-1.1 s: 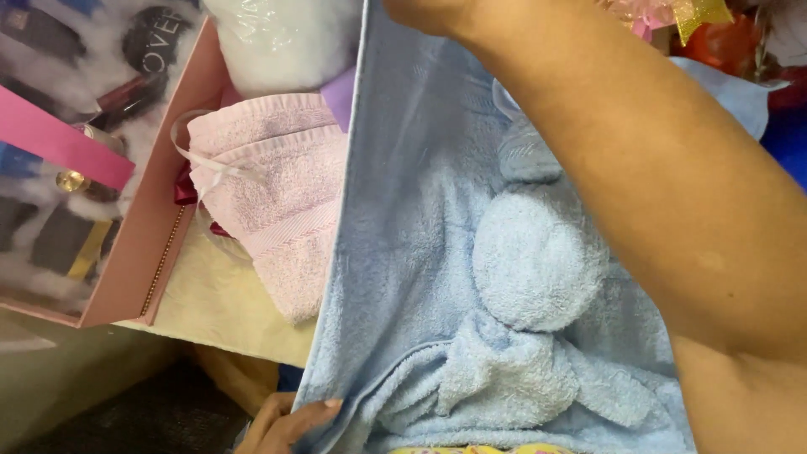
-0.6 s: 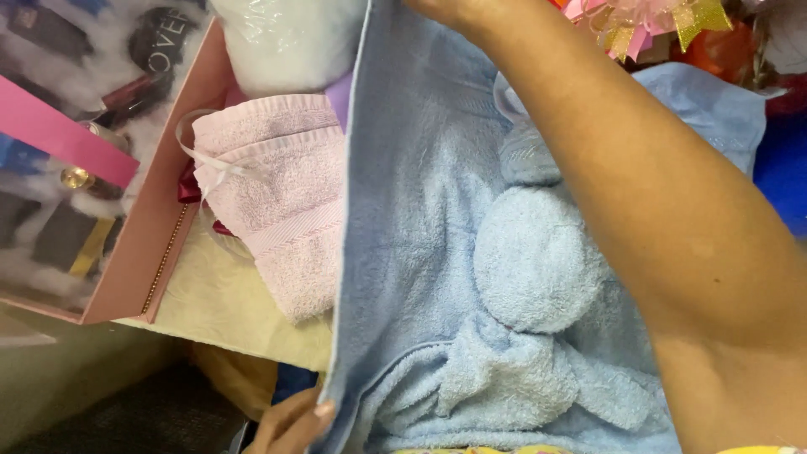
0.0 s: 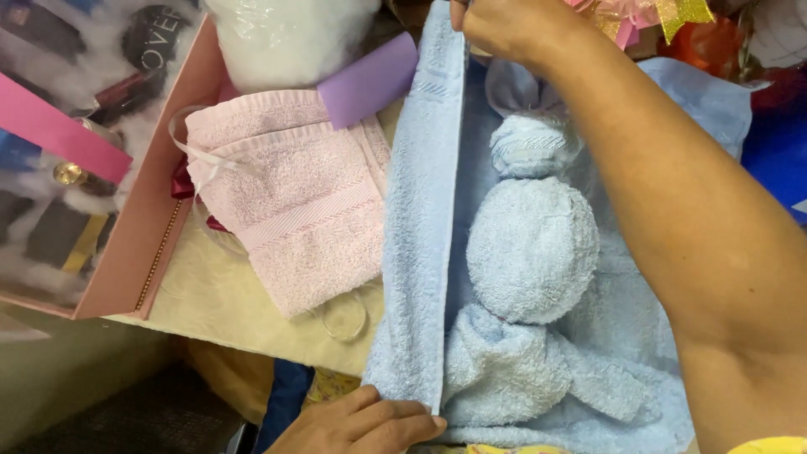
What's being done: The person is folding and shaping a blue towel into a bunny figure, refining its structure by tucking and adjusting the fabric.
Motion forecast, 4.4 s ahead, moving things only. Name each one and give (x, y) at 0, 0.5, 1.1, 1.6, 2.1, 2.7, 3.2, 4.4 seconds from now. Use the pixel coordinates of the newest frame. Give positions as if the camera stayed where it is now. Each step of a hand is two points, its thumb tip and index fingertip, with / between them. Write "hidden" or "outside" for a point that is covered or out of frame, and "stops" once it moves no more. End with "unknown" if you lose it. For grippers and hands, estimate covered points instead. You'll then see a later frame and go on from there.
light blue towel with bunny shape: (536, 252) (540, 254) (542, 255) (545, 255) (545, 255) (539, 255) (554, 249) (547, 246)
left hand: (408, 446)/(441, 419) (416, 437)/(444, 411) (431, 273)/(450, 242) (481, 76)/(511, 10) (488, 75)/(477, 50) (510, 92)/(509, 79) (648, 133)/(630, 121) (677, 142)/(702, 115)
right hand: (484, 29)/(469, 33) (496, 45)/(494, 58) (522, 84)/(484, 77) (606, 108)/(567, 100) (760, 131)/(739, 119) (666, 164)/(648, 139) (727, 378)/(755, 381) (651, 395)/(665, 400)

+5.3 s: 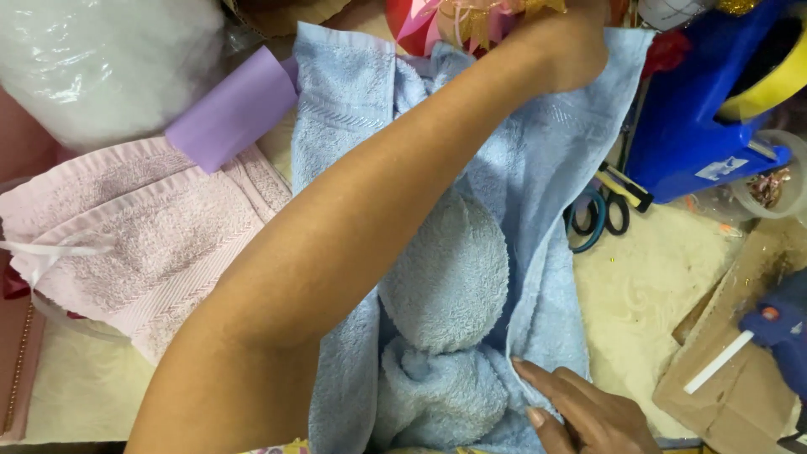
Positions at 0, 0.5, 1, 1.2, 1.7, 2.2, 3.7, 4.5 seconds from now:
left hand: (579, 49)/(588, 52) (607, 61)/outside (521, 6)/(521, 10) (527, 57)/(548, 31) (472, 364)/(461, 369) outside/(353, 452) outside outside/(400, 422)
right hand: (534, 405)/(516, 362) (520, 406)/(499, 353) (507, 415)/(491, 349) (506, 416)/(489, 353) (527, 416)/(496, 397) outside/(518, 416) (550, 440)/(552, 416) (535, 433)/(503, 398)

